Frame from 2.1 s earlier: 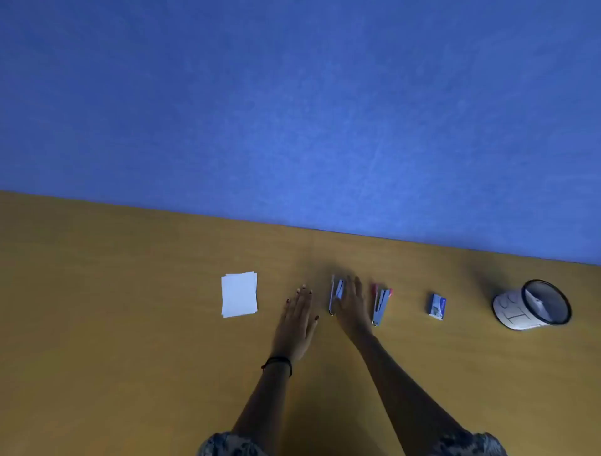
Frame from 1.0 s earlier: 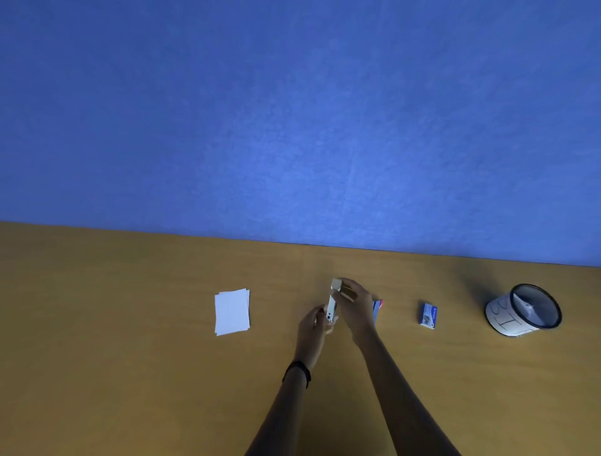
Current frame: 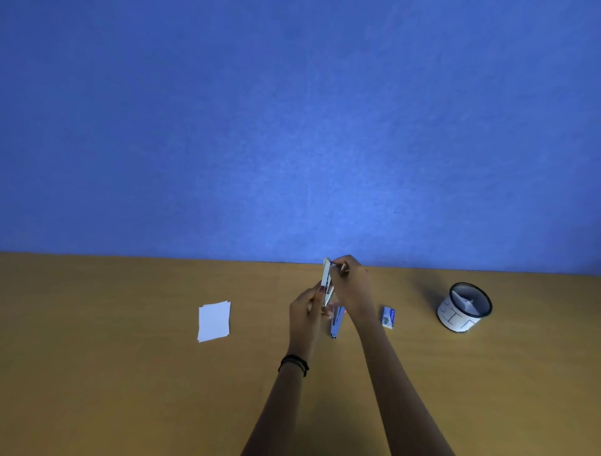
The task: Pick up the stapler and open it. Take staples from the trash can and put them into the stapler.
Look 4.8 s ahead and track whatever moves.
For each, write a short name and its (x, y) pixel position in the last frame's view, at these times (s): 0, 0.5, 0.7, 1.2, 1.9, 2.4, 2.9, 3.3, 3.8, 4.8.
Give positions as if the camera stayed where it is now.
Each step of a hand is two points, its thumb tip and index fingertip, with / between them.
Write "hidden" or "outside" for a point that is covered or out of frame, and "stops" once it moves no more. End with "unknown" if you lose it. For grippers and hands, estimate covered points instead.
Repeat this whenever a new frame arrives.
blue and white stapler: (327, 282) (322, 294) (318, 301) (318, 302) (312, 304) (305, 298) (306, 298) (291, 305) (299, 285) (315, 316)
left hand: (321, 288)/(334, 294) (314, 281)/(324, 296) (312, 279)/(325, 296) (311, 283)/(324, 286) (302, 287)/(313, 287) (300, 283)/(309, 284) (299, 288)/(311, 287) (279, 281)/(289, 276) (253, 280)/(266, 283) (315, 291)/(327, 308)
right hand: (332, 265)/(332, 270) (325, 277)/(326, 281) (320, 283)/(320, 288) (320, 287)/(321, 293) (313, 287)/(313, 290) (307, 288)/(307, 295) (308, 291)/(309, 297) (313, 291)/(311, 299) (338, 276)/(332, 276) (327, 270)/(315, 266)

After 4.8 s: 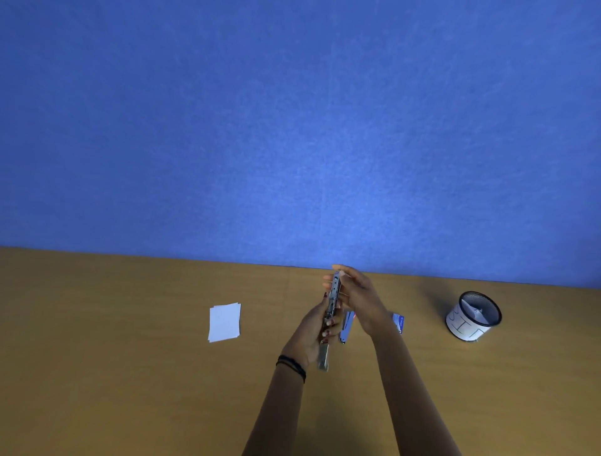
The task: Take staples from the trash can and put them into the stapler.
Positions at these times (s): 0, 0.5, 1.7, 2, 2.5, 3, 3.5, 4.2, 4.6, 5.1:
blue and white stapler: (330, 318) (329, 315) (323, 318) (315, 315) (311, 312) (325, 333) (347, 309) (349, 307) (344, 305) (331, 319)
left hand: (329, 293)/(342, 310) (329, 295)/(334, 313) (318, 295)/(331, 312) (308, 291)/(325, 304) (304, 294)/(318, 307) (326, 320)/(324, 333) (344, 314)/(349, 300) (342, 312)/(347, 298) (339, 311)/(343, 300) (332, 309)/(343, 312)
right hand: (341, 273)/(330, 269) (330, 276)/(323, 277) (327, 298)/(327, 290) (318, 302)/(315, 303) (318, 305)/(313, 307) (332, 332)/(330, 330) (351, 309)/(342, 304) (355, 305)/(343, 300) (355, 307)/(341, 302) (361, 308)/(342, 302)

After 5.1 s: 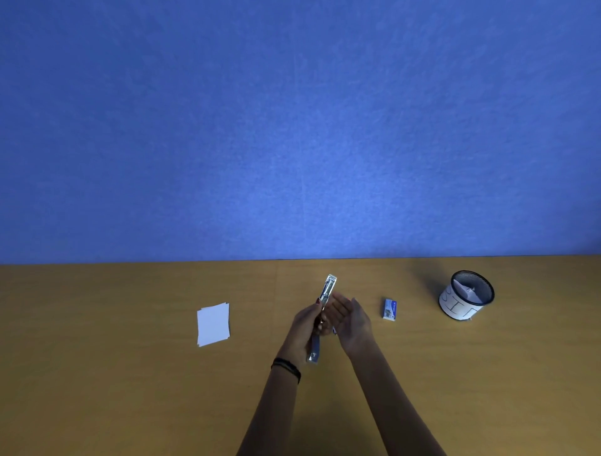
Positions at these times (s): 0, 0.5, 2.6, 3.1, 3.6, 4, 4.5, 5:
blue and white stapler: (320, 315) (322, 315) (330, 315) (327, 318) (320, 331) (320, 362) (311, 368) (312, 357)
left hand: (321, 304)/(332, 307) (323, 302)/(332, 309) (331, 301)/(342, 309) (326, 307)/(335, 309) (322, 317)/(333, 317) (329, 350)/(333, 354) (327, 346)/(327, 353) (316, 346)/(320, 349)
right hand: (350, 300)/(331, 295) (340, 295)/(329, 291) (407, 281)/(412, 278) unknown

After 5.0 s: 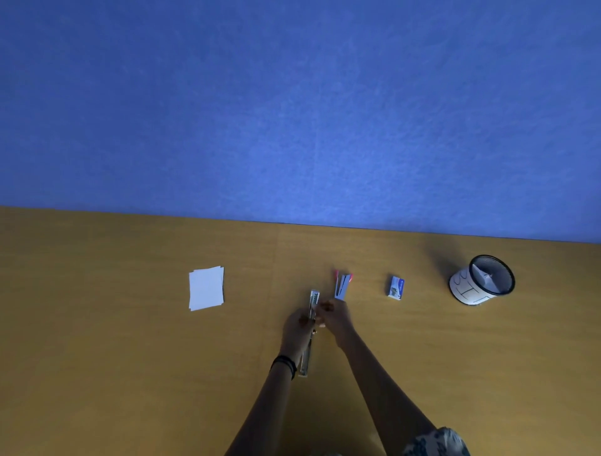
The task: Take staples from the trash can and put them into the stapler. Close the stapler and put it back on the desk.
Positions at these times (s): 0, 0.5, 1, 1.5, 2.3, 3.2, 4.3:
small blue staple box: (396, 288) (396, 288) (396, 288) (392, 295) (336, 292) (324, 270) (322, 267)
left hand: (315, 322)/(319, 325) (316, 320)/(317, 305) (315, 317)/(314, 303) (312, 305)/(310, 289) (334, 295)/(329, 282) (326, 271)/(312, 266) (321, 267)/(311, 261)
right hand: (313, 309)/(314, 309) (318, 311)/(316, 313) (388, 300)/(385, 269) (391, 310)/(382, 294) (330, 305)/(332, 266) (334, 288)/(339, 262) (338, 287)/(339, 267)

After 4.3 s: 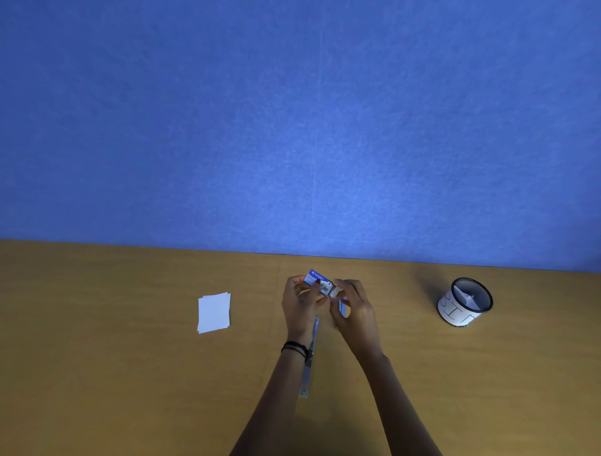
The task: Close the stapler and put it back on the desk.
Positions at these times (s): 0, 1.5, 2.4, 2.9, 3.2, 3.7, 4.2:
right hand: (335, 299)/(334, 282) (339, 300)/(338, 300) (343, 295)/(339, 291) (360, 286)/(362, 276) (352, 301)/(349, 301) (340, 302)/(337, 293) (337, 301)/(332, 290)

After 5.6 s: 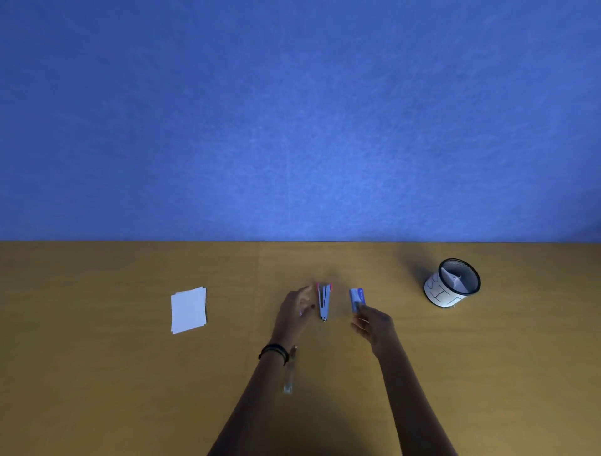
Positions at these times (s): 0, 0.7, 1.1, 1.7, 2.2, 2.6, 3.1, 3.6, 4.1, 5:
blue and white stapler: (291, 365) (291, 365) (291, 365) (291, 365) (291, 365) (291, 365) (291, 365) (291, 365) (298, 350) (296, 340)
small blue staple box: (358, 300) (382, 293) stops
strip of new staples: hidden (392, 303) (342, 320) (300, 326) hidden hidden hidden hidden hidden hidden
left hand: (311, 304)/(310, 284) (301, 360)/(300, 313) (300, 355)/(294, 310) (305, 353)/(295, 309) (306, 352)/(291, 308) (306, 353)/(291, 308) (306, 352)/(291, 308) (308, 353)/(293, 308) (305, 356)/(294, 310) (302, 317)/(309, 334)
right hand: (356, 307)/(354, 309) (378, 302)/(380, 298) (331, 312)/(327, 309) (300, 330)/(298, 326) (298, 326)/(297, 325) (301, 334)/(297, 332) (297, 327)/(296, 327) (300, 326)/(299, 328) (300, 343)/(298, 340) (309, 315)/(309, 318)

